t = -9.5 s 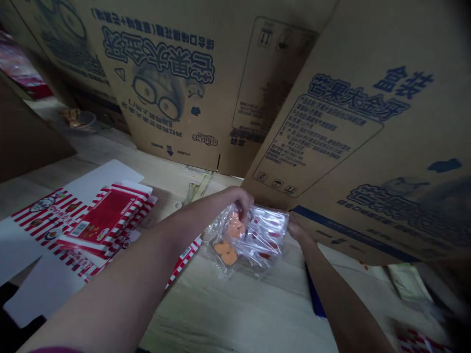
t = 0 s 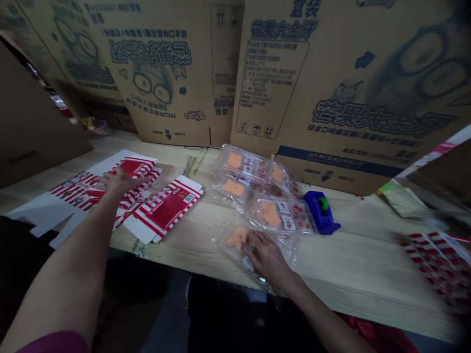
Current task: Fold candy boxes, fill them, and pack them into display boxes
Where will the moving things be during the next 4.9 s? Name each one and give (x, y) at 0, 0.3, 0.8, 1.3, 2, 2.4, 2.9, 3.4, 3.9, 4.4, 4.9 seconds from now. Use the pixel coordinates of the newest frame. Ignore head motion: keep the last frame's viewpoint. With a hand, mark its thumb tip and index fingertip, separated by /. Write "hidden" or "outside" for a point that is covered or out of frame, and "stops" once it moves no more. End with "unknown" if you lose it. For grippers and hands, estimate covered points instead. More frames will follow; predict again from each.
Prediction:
red and white striped candy box: (127, 175) (144, 193) (179, 228) (222, 272) (247, 276) (258, 289) (299, 330) outside outside outside outside
red and white striped candy box: hidden hidden hidden (131, 308) outside stops
clear plastic candy packet: (250, 252) (254, 248) (263, 246) (313, 265) (303, 272) (303, 286) hidden hidden hidden hidden hidden
right hand: (248, 250)/(246, 237) (232, 276)/(238, 232) (250, 250)/(234, 241) (312, 231)/(303, 226) (284, 259)/(273, 255) (315, 286)/(301, 269) (321, 308)/(328, 296) (317, 313)/(316, 313) (322, 317)/(315, 311) (324, 321)/(324, 319) (327, 317)/(330, 328)

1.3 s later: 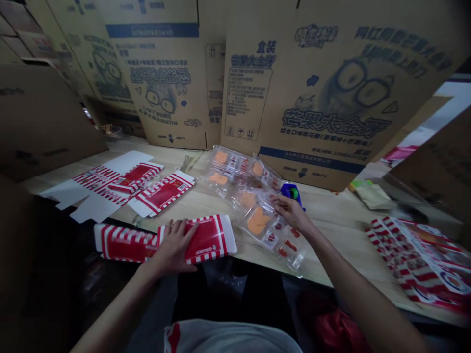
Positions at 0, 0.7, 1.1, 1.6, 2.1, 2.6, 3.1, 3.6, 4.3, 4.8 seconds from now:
red and white striped candy box: (200, 239) (221, 245) (229, 255) (249, 272) (255, 306) (257, 311) (258, 310) (258, 308) (256, 312) (257, 297)
red and white striped candy box: (127, 243) (172, 314) stops
clear plastic candy packet: (272, 233) (265, 241) (263, 250) hidden hidden hidden hidden hidden hidden hidden
left hand: (191, 265)/(196, 223) (214, 271)/(222, 229) (221, 281)/(227, 238) (244, 275)/(225, 237) (244, 271)/(243, 267) (246, 266)/(244, 263) (248, 266)/(244, 266) (247, 263)/(244, 269) (250, 266)/(247, 267) (250, 261)/(249, 263)
right hand: (273, 207)/(267, 204) (251, 231)/(243, 229) (270, 247)/(265, 240) (268, 256)/(277, 252) (269, 268)/(270, 270) (271, 268)/(269, 268) (270, 267)/(272, 269) (272, 263)/(275, 273) (279, 258)/(276, 259) (295, 199)/(297, 205)

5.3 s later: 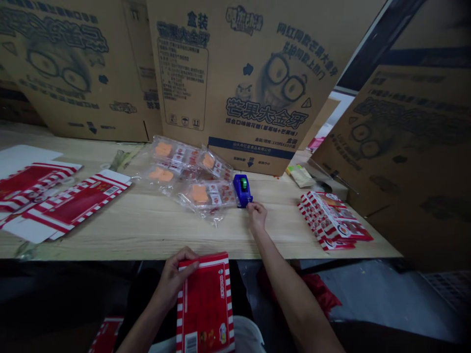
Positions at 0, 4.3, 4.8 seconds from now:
red and white striped candy box: (107, 336) (96, 352) outside
right hand: (248, 202)/(246, 207) (119, 352)/(105, 338) outside/(2, 332)

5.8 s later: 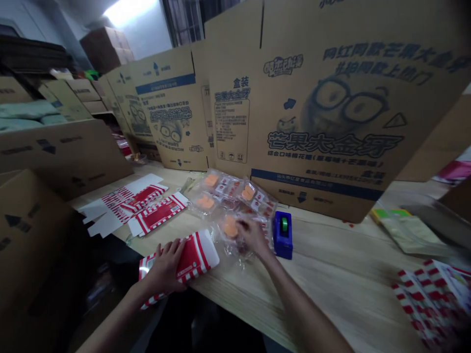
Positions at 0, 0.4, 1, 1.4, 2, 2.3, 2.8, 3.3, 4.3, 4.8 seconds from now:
red and white striped candy box: (180, 265) (179, 260) (188, 274) (192, 280) (189, 284) outside outside outside (174, 343) (198, 319)
clear plastic candy packet: (241, 231) (241, 234) (255, 284) (253, 289) hidden hidden hidden hidden hidden hidden
left hand: (185, 282)/(188, 240) (178, 288)/(191, 245) (200, 298)/(214, 257) (194, 310)/(215, 263) (208, 310)/(209, 259) (199, 308)/(197, 267) (205, 309)/(205, 305) (199, 301)/(201, 303) (206, 294)/(208, 293) (209, 285)/(210, 289)
right hand: (237, 226)/(233, 227) (235, 214)/(233, 218) (234, 272)/(229, 265) (234, 271)/(229, 267) (229, 309)/(249, 297) (230, 313)/(248, 294) (234, 321)/(235, 323) (229, 310)/(224, 306) (227, 303)/(224, 308) (286, 236)/(285, 243)

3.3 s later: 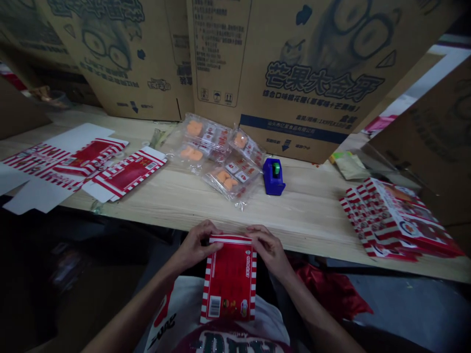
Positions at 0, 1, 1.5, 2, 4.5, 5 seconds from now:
red and white striped candy box: (230, 278) (233, 261) (265, 232) (256, 235) (437, 210) hidden
red and white striped candy box: (126, 175) (126, 175) (126, 175) (126, 175) hidden (207, 199)
left hand: (221, 239)/(221, 240) (225, 233)/(225, 232) (227, 225)/(225, 229) (226, 227)/(220, 230) unknown
right hand: (251, 237)/(244, 236) (248, 234)/(244, 238) (280, 177)/(278, 182) (282, 190)/(279, 194) (451, 254)/(458, 232) (207, 224)/(208, 200)

